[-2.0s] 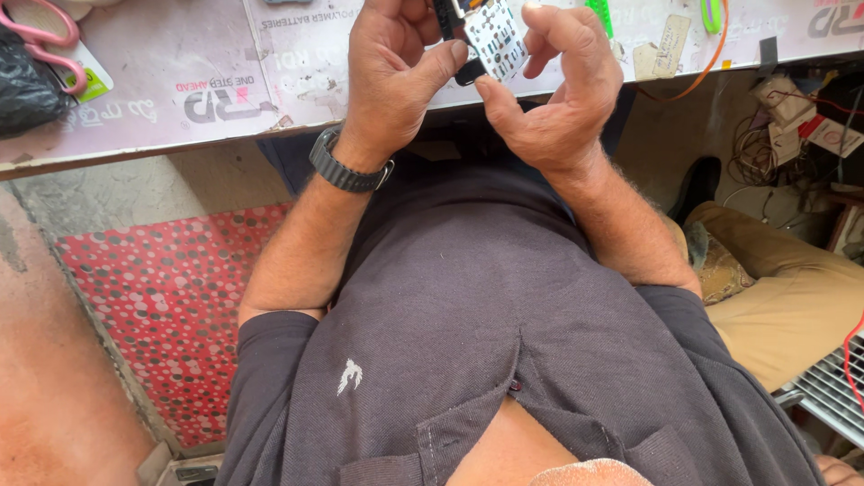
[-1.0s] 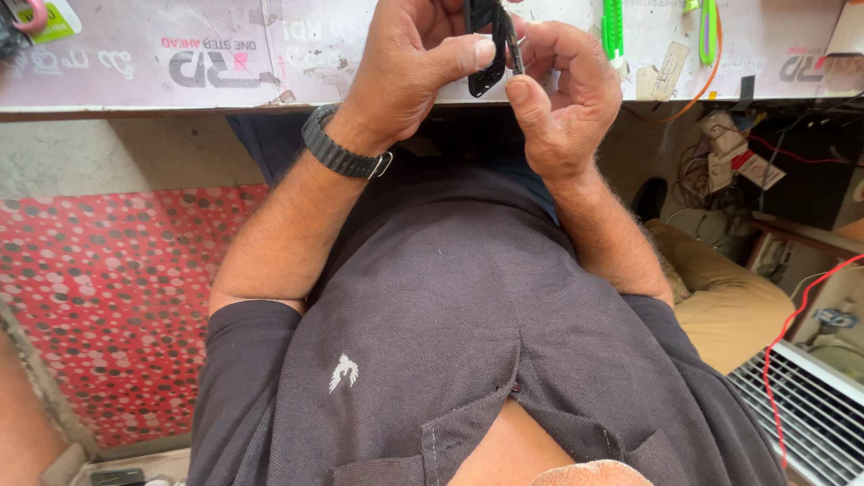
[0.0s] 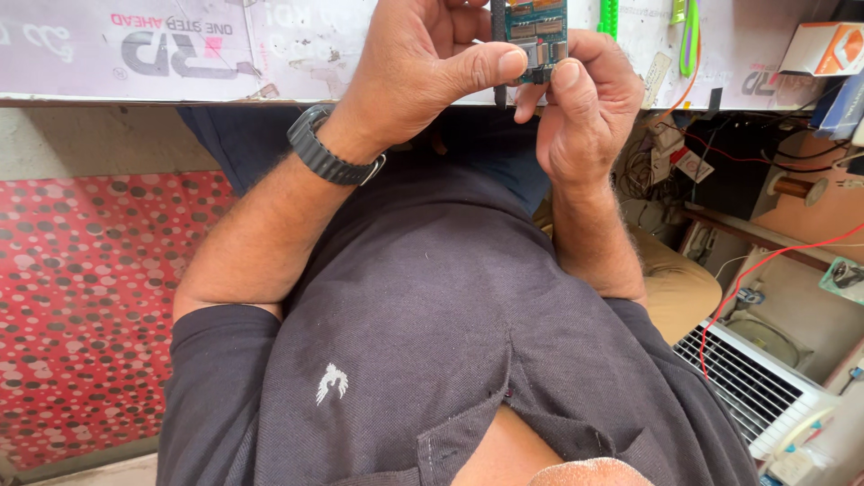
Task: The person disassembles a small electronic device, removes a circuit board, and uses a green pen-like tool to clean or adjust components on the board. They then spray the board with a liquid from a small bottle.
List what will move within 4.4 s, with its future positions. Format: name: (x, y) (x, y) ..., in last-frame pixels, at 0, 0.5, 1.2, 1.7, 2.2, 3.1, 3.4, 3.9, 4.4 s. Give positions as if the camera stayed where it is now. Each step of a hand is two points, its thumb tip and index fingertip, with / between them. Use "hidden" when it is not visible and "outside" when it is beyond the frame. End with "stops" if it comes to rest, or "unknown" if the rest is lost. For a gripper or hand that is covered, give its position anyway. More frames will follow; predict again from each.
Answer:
opened black keypad phone with exposed circuit board: (529, 32) (526, 35) (515, 44) (512, 40) (499, 28) (504, 21) (500, 26) (488, 35) (463, 11)
left hand: (508, 62)/outside (504, 61)/(505, 6) (500, 67)/(490, 26) (499, 68)/(490, 23) (494, 63)/outside (488, 50)/outside (476, 35)/(501, 2) (461, 22)/(500, 6) outside
right hand: (573, 70)/(551, 44) (565, 76)/(548, 46) (543, 86)/(539, 60) (538, 91)/(538, 58) (508, 105)/(534, 50) (453, 123)/(533, 46) (485, 134)/(554, 60) (594, 26)/(595, 2) (514, 43)/(540, 14)

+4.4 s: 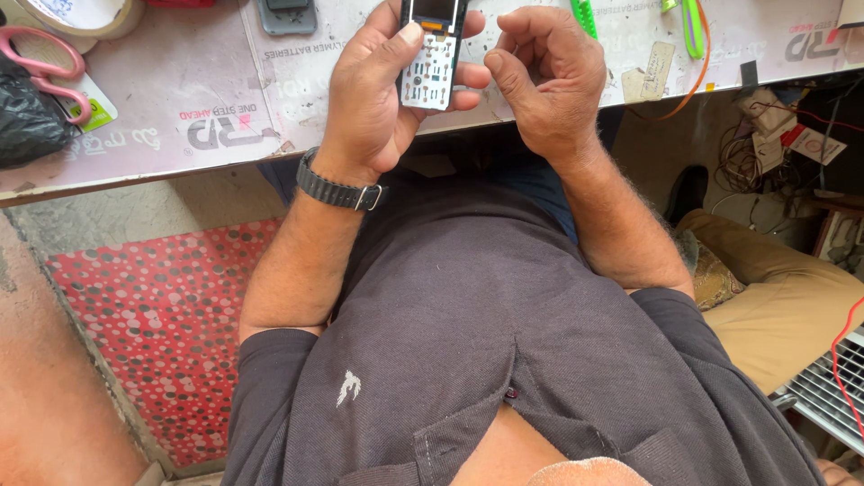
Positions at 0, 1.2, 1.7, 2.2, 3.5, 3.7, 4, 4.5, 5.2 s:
opened black keypad phone with exposed circuit board: (431, 40) (453, 45) (454, 47) (444, 54) (449, 69) (448, 65) (461, 72) (468, 76) (467, 79)
left hand: (408, 22)/outside (444, 69)/outside (451, 70)/(480, 10) (420, 46)/(458, 30) (386, 32)/(473, 30) (391, 22)/(455, 23) (413, 39)/(441, 50) (421, 41)/(434, 61) (430, 81)/(443, 46)
right hand: (489, 56)/(507, 25) (472, 48)/(517, 46) (478, 23)/(513, 14) (458, 51)/(477, 58) unknown

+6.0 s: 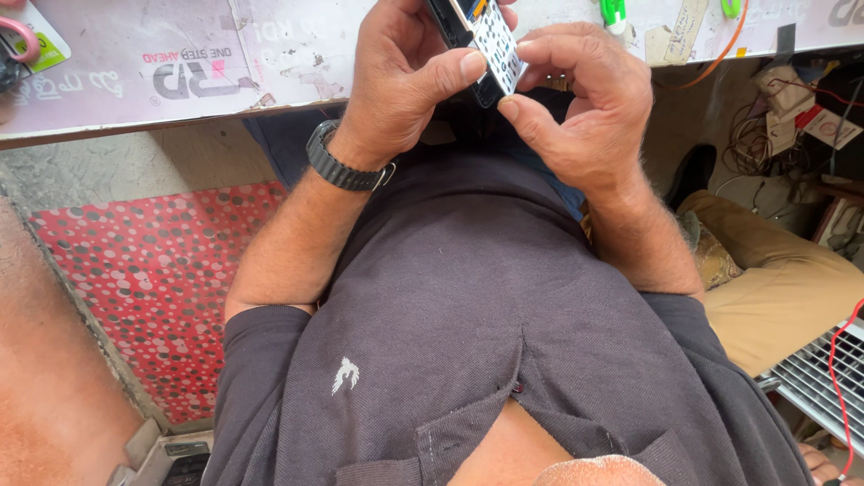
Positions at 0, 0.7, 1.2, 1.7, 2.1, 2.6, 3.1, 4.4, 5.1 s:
opened black keypad phone with exposed circuit board: (483, 38) (473, 39) (481, 50) (480, 57) (480, 60) (480, 61) (482, 60) (491, 62) (492, 65)
small whitish scrap: hidden hidden hidden hidden hidden (491, 57) (492, 60) (573, 104) (533, 74)
left hand: (477, 64)/(476, 1) (462, 52)/(484, 20) (485, 72)/(499, 34) (490, 81)/(499, 42) (490, 79)/(498, 46) (487, 73)/(496, 52) (489, 78)/(500, 49) (469, 85)/(507, 51) (478, 89)/(515, 43)
right hand: (501, 97)/(526, 56) (503, 60)/(532, 40) (498, 45)/(511, 40) (498, 54)/(514, 60) (500, 49)/(516, 57) (493, 54)/(513, 56) (486, 57)/(512, 61) (600, 92)/(584, 99) (562, 67)/(552, 79)

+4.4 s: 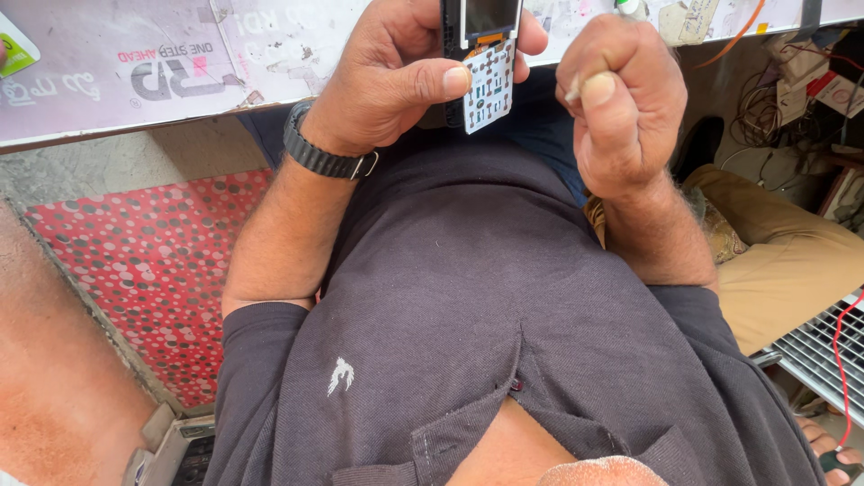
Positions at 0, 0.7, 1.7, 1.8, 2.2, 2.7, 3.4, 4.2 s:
small whitish scrap: (572, 93) (529, 62) (542, 56) (544, 56) (502, 52) (505, 48) (555, 36) (548, 46)
left hand: (459, 78)/(501, 37) (469, 81)/(509, 29) (474, 88)/(508, 33) (477, 89)/(508, 30) (492, 86)/(502, 26) (494, 85)/(504, 27) (480, 78)/(503, 11) (476, 89)/(508, 26)
right hand: (601, 81)/(584, 87) (560, 54)/(550, 66) (553, 54)/(560, 49) (552, 56)/(561, 49) (515, 50)/(520, 51) (517, 48)/(522, 51) (564, 39)/(571, 38) (560, 48)/(561, 48)

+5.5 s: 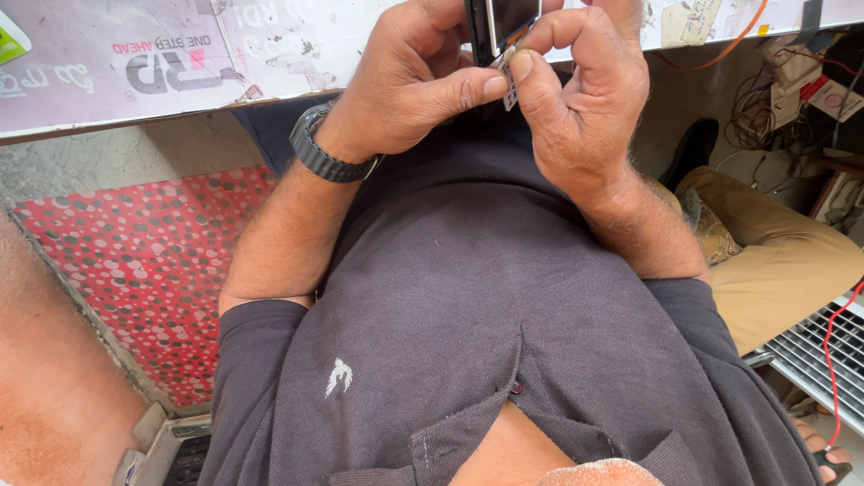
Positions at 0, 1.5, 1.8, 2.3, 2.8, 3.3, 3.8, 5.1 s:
opened black keypad phone with exposed circuit board: (502, 40) (483, 14) (484, 19) (491, 15) (493, 7) (492, 7) (483, 4) (486, 13)
small whitish scrap: (510, 51) (483, 125) (503, 117) (529, 30) (554, 15) outside outside outside
left hand: (500, 84)/(514, 23) (481, 38)/outside (480, 41)/outside (483, 32)/outside (485, 29)/outside (497, 28)/outside (504, 24)/outside (478, 24)/outside
right hand: (517, 53)/(528, 53) (481, 120)/(499, 114) (504, 111)/(520, 98) (530, 34)/(546, 29) (562, 27)/(567, 23) (516, 11)/(529, 16) (494, 0)/(509, 9) (554, 21)/(564, 9)

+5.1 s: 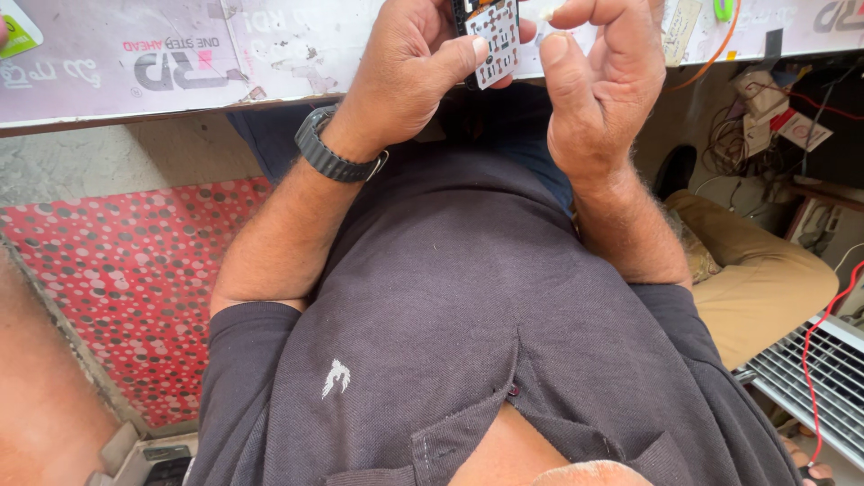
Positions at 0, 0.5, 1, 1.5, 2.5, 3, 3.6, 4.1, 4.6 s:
opened black keypad phone with exposed circuit board: (489, 30) (494, 29) (485, 14) (485, 15) (489, 47) (484, 56) (489, 49) (503, 34) (508, 36)
small whitish scrap: (547, 16) (645, 44) hidden hidden hidden hidden hidden hidden hidden
left hand: (480, 40)/outside (484, 53)/outside (487, 61)/outside (488, 65)/outside (480, 66)/(502, 3) (473, 56)/(502, 27) (459, 32)/(482, 30) (482, 28)/(509, 1) (479, 30)/(486, 15)
right hand: (553, 39)/(563, 28) (640, 55)/(659, 54) (698, 83)/(690, 111) (695, 78)/(675, 115) (654, 70)/(667, 70) (500, 105)/(543, 41) (484, 92)/(532, 38) (530, 48)/(550, 9) (491, 83)/(528, 34)

